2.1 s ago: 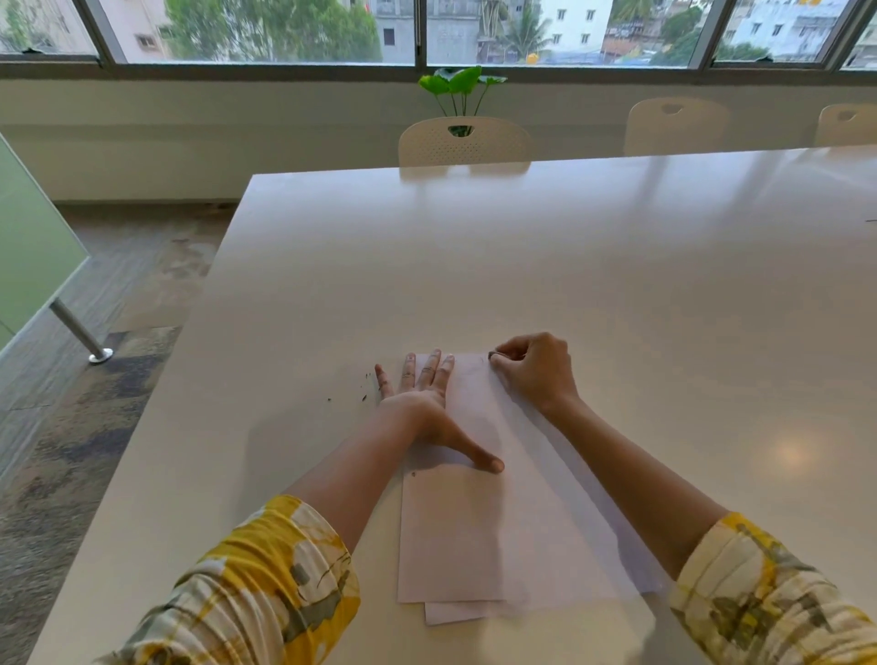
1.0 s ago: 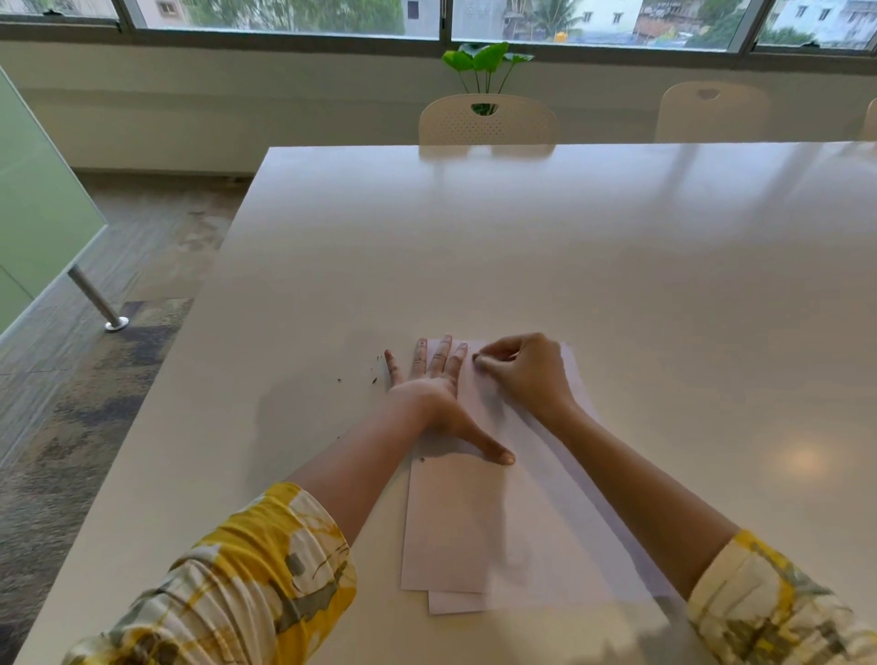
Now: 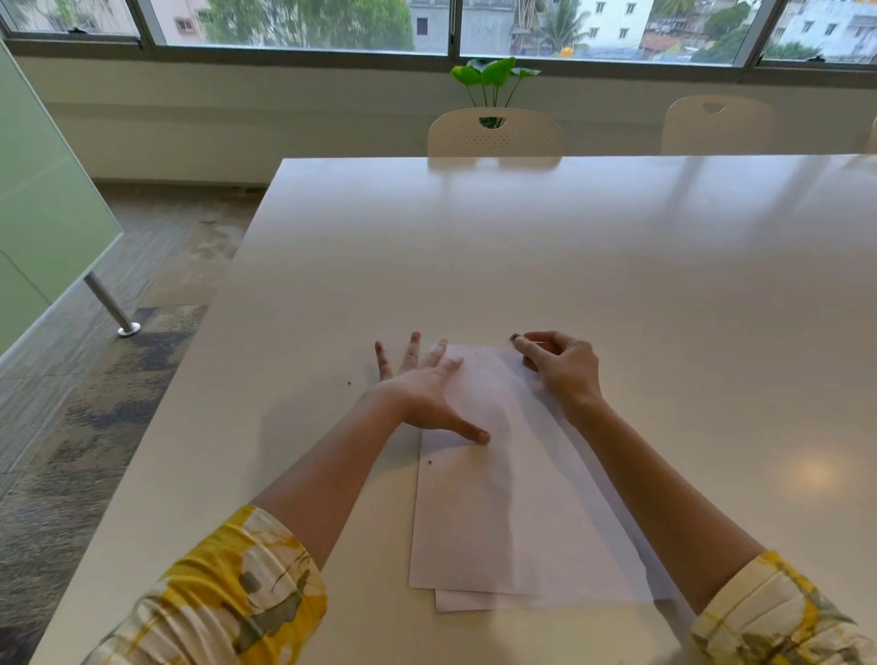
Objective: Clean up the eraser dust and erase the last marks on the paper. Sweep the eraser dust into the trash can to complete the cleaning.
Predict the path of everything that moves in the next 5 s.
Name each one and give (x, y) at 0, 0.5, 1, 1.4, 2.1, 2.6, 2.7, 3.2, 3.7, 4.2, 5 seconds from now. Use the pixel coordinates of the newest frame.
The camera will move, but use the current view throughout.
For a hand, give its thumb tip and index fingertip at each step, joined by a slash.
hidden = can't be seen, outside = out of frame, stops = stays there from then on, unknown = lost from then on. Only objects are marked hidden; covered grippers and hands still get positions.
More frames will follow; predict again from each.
small grey eraser: (515, 337) (480, 341) (448, 347) (449, 350) (523, 391) (532, 396) (563, 396) (568, 409) (558, 416) (565, 401) (600, 379)
left hand: (484, 439)/(448, 350) (473, 440)/(431, 344) (473, 434)/(427, 342) (471, 436)/(425, 339) (519, 411)/(489, 338) (460, 364)/(469, 368) (441, 373)/(442, 371) (471, 396)/(438, 386) (459, 393)/(438, 384) (461, 387)/(449, 369) (560, 403)/(551, 368)
right hand: (513, 341)/(518, 346) (481, 343)/(483, 345) (445, 350)/(447, 348) (450, 355)/(452, 353) (533, 384)/(517, 394) (552, 384)/(532, 405) (583, 382)/(567, 404) (592, 394)/(587, 409) (579, 405)/(573, 412) (593, 386)/(583, 386) (613, 382)/(589, 393)

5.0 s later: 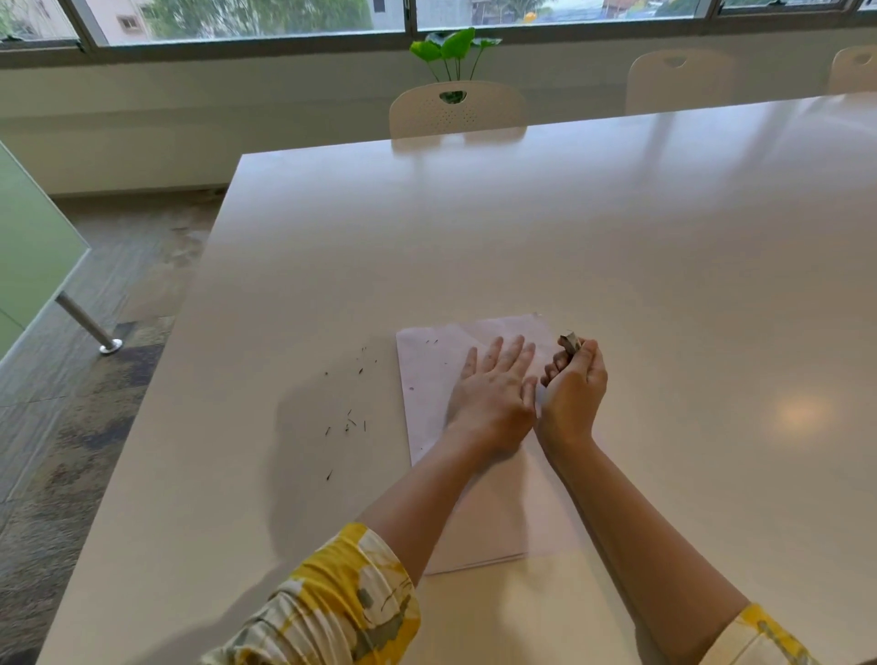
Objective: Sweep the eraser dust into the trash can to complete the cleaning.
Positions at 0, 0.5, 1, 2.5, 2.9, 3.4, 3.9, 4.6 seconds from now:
small grey eraser: (569, 343) (561, 343) (562, 344) hidden (302, 394) stops
left hand: (534, 371)/(524, 339) (399, 350)/(355, 323) (511, 389)/(486, 345) (313, 375)/(305, 371) (308, 398)/(309, 390) (515, 405)/(497, 357) (510, 406)/(469, 362) (549, 442)/(503, 387)
right hand: (583, 345)/(560, 358) (577, 343)/(553, 354) (580, 343)/(556, 357) (544, 357)/(536, 340) (559, 371)/(550, 355) (548, 335)/(539, 345) (547, 352)/(536, 340) (548, 335)/(530, 350)

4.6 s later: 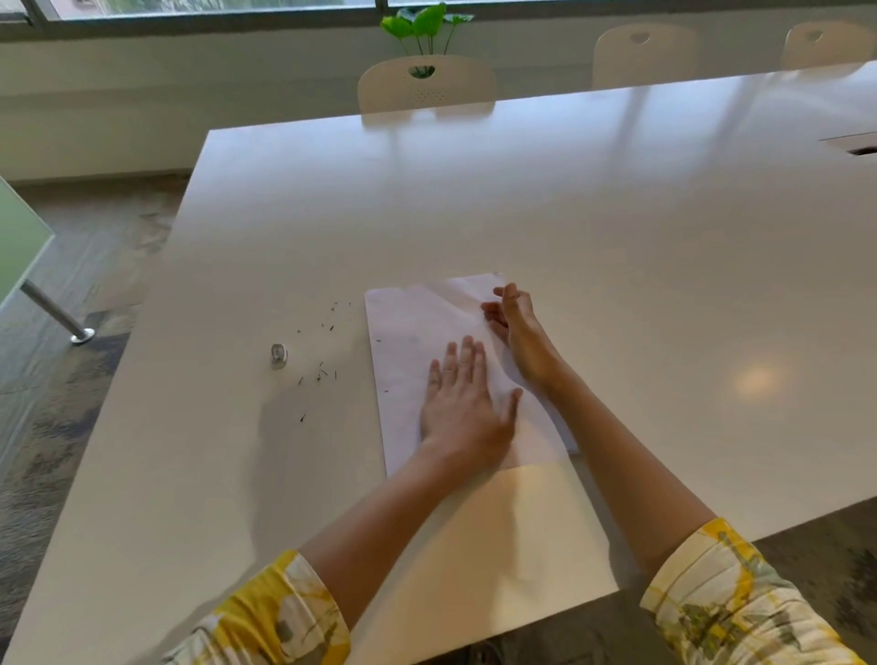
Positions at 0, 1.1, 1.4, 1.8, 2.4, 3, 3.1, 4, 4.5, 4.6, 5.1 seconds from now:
small grey eraser: (278, 354) (278, 354) (278, 354) (278, 354) (278, 354) (278, 354) (299, 345) (439, 284) (506, 292) (515, 294) (578, 302)
stack of white paper: (459, 373) (468, 371) (471, 366) (559, 310) (631, 333) (623, 331) stops
left hand: (503, 380)/(463, 335) (421, 362)/(384, 328) (421, 363)/(383, 329) (432, 348)/(395, 320) (539, 370)/(516, 328) (355, 337)/(336, 300) (290, 348)/(272, 313) (253, 363)/(234, 359) (258, 366)/(233, 356) (257, 366)/(232, 356) (225, 372)/(220, 357)
right hand: (500, 281)/(488, 301) (490, 329)/(524, 327) (504, 327)/(512, 323) (600, 269)/(605, 256) (654, 307)/(661, 297) (397, 277)/(402, 263) (340, 308)/(344, 290) (445, 289)/(443, 279) (572, 293)/(580, 287) (521, 284)/(539, 273) (305, 360)/(353, 309)

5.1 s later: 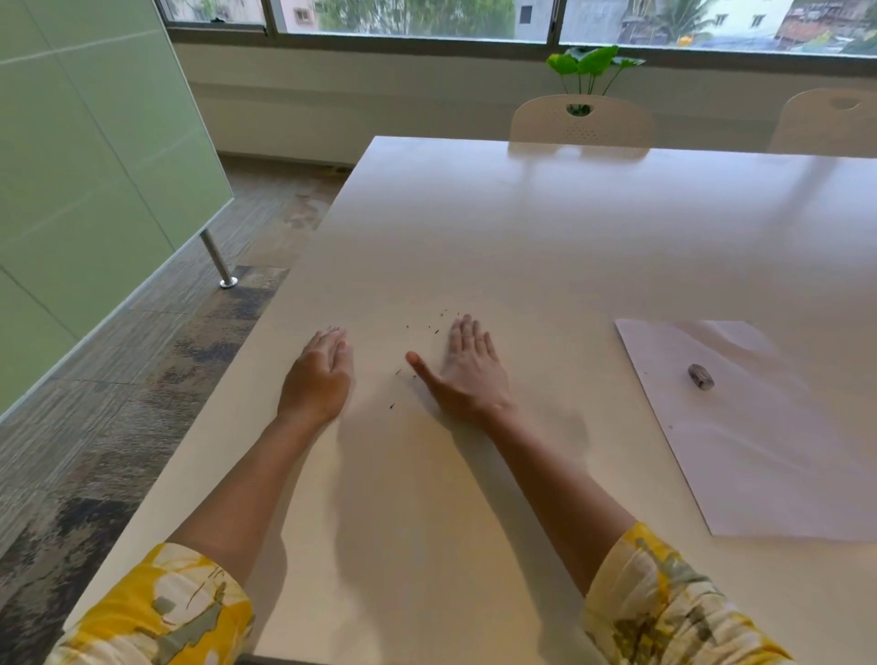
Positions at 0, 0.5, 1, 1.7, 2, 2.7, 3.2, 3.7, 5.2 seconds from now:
small grey eraser: (700, 376) (700, 376) (700, 376) (700, 376) (700, 376) (700, 376) (700, 376) (700, 376) (603, 347)
dark eraser dust: (410, 363) (402, 378) (401, 377) (395, 387) (400, 376) (389, 380) stops
left hand: (341, 346)/(340, 332) (336, 357)/(343, 338) (329, 363)/(341, 336) (330, 349)/(342, 338) (330, 350)/(341, 339) (326, 346)/(336, 336) (338, 349)/(341, 339) (351, 337)/(348, 333) (524, 408)/(486, 341)
right hand: (410, 355)/(462, 320) (424, 322)/(448, 296) (425, 323)/(448, 287) (375, 361)/(368, 328) (409, 348)/(432, 306) (392, 366)/(424, 332) (356, 373)/(385, 346) (450, 361)/(445, 349) (592, 346)/(598, 352)

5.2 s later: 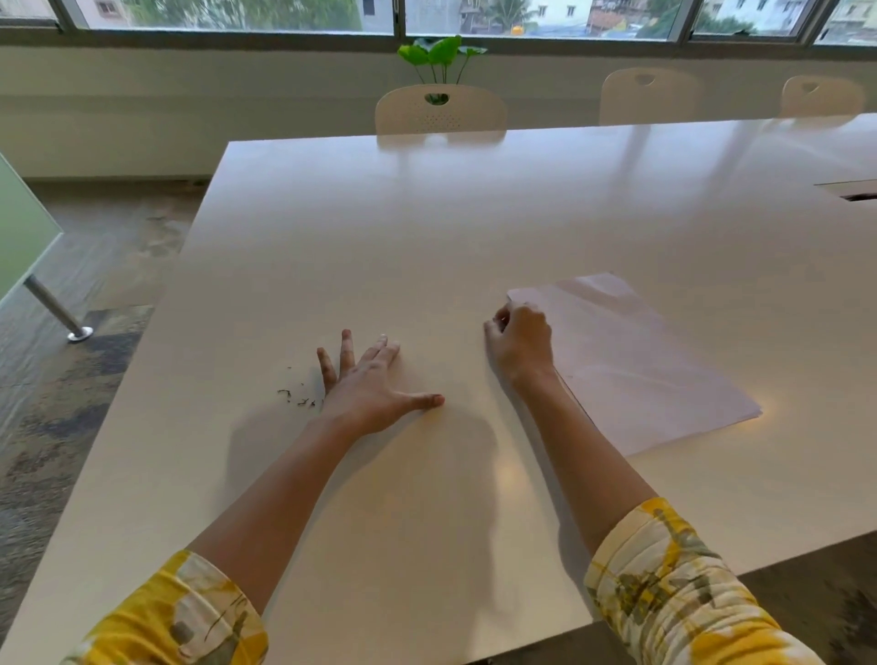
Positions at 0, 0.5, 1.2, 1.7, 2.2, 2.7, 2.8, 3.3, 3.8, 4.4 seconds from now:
dark eraser dust: (296, 396) (296, 396) (296, 396) (296, 396) (296, 396) (238, 432) (256, 428) hidden hidden (163, 499)
left hand: (443, 394)/(394, 338) (440, 392)/(394, 332) (355, 384)/(333, 342) (228, 394)/(217, 364) (193, 391)/(197, 368) (195, 387)/(204, 373) (188, 385)/(204, 374) (157, 378)/(195, 368) (112, 402)/(136, 381) (80, 424)/(133, 414)
right hand: (492, 321)/(498, 325) (506, 330)/(518, 326) (386, 445)/(472, 402) (218, 452)/(301, 394) (283, 380)/(322, 338) (230, 422)/(243, 380) (269, 402)/(298, 360) (170, 469)/(222, 413) (196, 448)/(243, 381) (191, 436)/(173, 431)

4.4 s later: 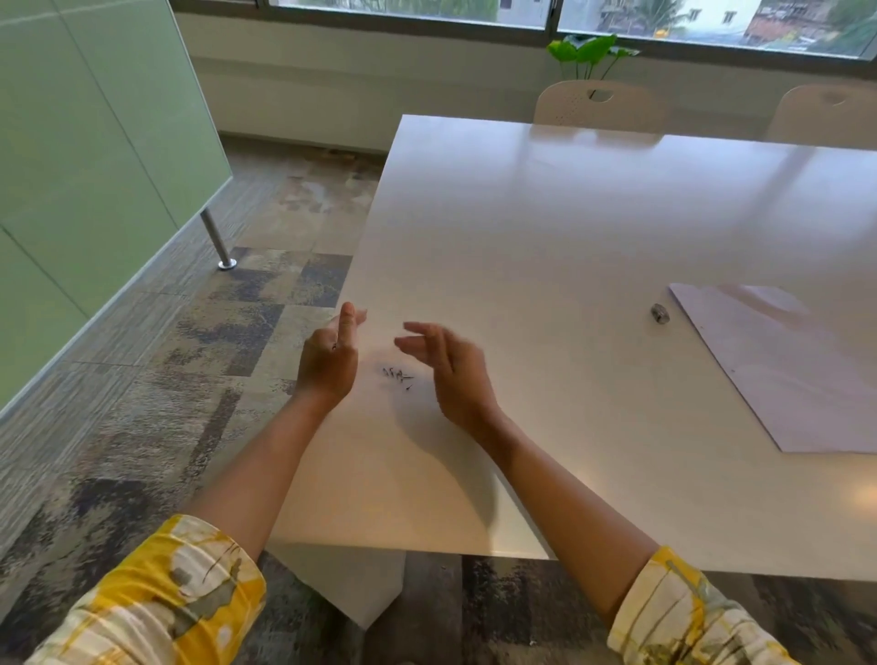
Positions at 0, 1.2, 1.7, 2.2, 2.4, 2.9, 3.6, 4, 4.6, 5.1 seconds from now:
green trash can: hidden (300, 561) (300, 561) (300, 561) (300, 561) (300, 561) (300, 561) (300, 561) (312, 545) (323, 552)
left hand: (349, 306)/(366, 312) (320, 301)/(369, 314) (320, 303)/(362, 312) (315, 304)/(362, 312) (313, 306)/(363, 313) (299, 334)/(317, 315) (184, 407)/(194, 393) (177, 454)/(182, 445) (285, 538)/(274, 532) (291, 560)/(291, 557)
right hand: (429, 332)/(408, 327) (398, 310)/(404, 309) (361, 371)/(361, 335) (391, 384)/(442, 338) (374, 368)/(418, 335) (464, 309)/(431, 317) (125, 368)/(145, 352) (217, 436)/(222, 435) (329, 545)/(355, 527) (335, 557)/(359, 544)

